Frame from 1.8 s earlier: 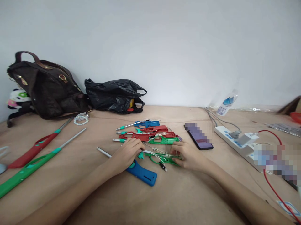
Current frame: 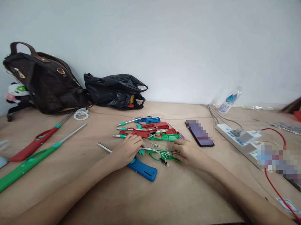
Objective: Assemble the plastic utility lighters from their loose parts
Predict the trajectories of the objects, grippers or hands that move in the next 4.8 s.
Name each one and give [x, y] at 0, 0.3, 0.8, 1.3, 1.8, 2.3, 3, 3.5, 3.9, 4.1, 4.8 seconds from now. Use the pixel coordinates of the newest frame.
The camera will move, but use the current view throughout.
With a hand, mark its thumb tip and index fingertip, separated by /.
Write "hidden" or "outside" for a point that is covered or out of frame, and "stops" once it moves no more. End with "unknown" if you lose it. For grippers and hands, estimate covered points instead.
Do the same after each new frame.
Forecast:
left hand: [141, 146]/[144, 151] [140, 147]/[143, 152] [140, 147]/[143, 152] [139, 147]/[143, 151] [143, 152]/[144, 150] [139, 150]/[142, 153] [142, 151]/[147, 150] [141, 148]/[147, 151] [144, 148]/[145, 152] stops
right hand: [173, 154]/[171, 154] [170, 158]/[172, 160] [172, 153]/[169, 155] [164, 160]/[167, 159] [166, 160]/[167, 159] stops

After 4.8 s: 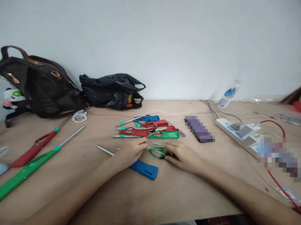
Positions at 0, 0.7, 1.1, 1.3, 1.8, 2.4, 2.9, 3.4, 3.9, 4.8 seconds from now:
metal lighter nozzle with wired igniter: [149, 148] [148, 149] [149, 149] [152, 150] [152, 148] [153, 149] [154, 149] [133, 147] stops
left hand: [145, 147]/[146, 154] [144, 146]/[144, 152] [146, 148]/[145, 152] [145, 149]/[149, 151] [146, 150]/[155, 149] [144, 153]/[155, 150] [151, 150]/[155, 150] [160, 150]/[160, 154] [161, 151]/[161, 154] [162, 153]/[160, 155]

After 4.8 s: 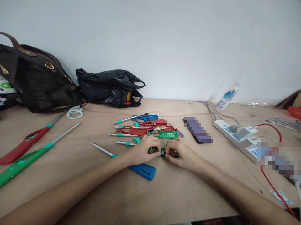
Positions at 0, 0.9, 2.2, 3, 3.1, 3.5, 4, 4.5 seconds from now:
metal lighter nozzle with wired igniter: [131, 144] [131, 142] [126, 151] [126, 151] [126, 151] [126, 151] [126, 150] [127, 148]
left hand: [160, 153]/[158, 155] [155, 144]/[160, 146] [155, 150]/[161, 153] [154, 150]/[160, 152] [154, 150]/[160, 152] [154, 150]/[163, 152] [152, 150]/[163, 153] [157, 147]/[162, 151]
right hand: [168, 155]/[168, 157] [168, 153]/[169, 155] [169, 154]/[170, 156] [168, 155]/[165, 152] stops

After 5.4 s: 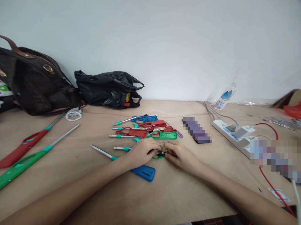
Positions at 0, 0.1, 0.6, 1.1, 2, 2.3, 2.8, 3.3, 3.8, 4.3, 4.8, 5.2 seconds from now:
left hand: [156, 150]/[162, 154] [156, 150]/[162, 154] [161, 152]/[160, 155] [159, 151]/[160, 154] [160, 151]/[163, 157] [161, 153]/[163, 156] [161, 153]/[163, 156] [160, 154]/[163, 155] [162, 156]/[163, 155] [155, 147]/[161, 149] [155, 150]/[155, 152] [155, 148]/[157, 152]

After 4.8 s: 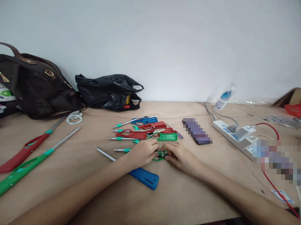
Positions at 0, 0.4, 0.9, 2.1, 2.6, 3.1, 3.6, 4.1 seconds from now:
metal lighter nozzle with wired igniter: [128, 151] [129, 151] [130, 151] [120, 150] [127, 150] [130, 150] [121, 150] [120, 150]
left hand: [156, 152]/[155, 154] [155, 150]/[158, 154] [155, 150]/[158, 152] [150, 149]/[153, 154] [153, 149]/[152, 152] [154, 150]/[154, 154] [151, 149]/[151, 153] [148, 148]/[152, 153]

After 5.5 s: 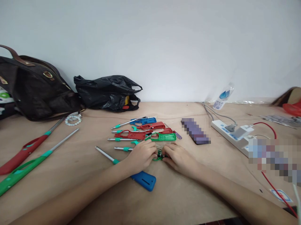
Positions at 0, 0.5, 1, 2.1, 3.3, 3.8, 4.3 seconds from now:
metal lighter nozzle with wired igniter: [130, 149] [143, 151] [142, 150] [125, 148] stops
teal plastic trigger: [135, 142] [137, 143] [138, 144] [155, 156] [158, 155] stops
left hand: [155, 154]/[154, 158] [146, 139]/[147, 142] [136, 141]/[138, 144] [154, 152]/[155, 155] [156, 151]/[157, 155] [155, 149]/[160, 153] [156, 149]/[159, 151]

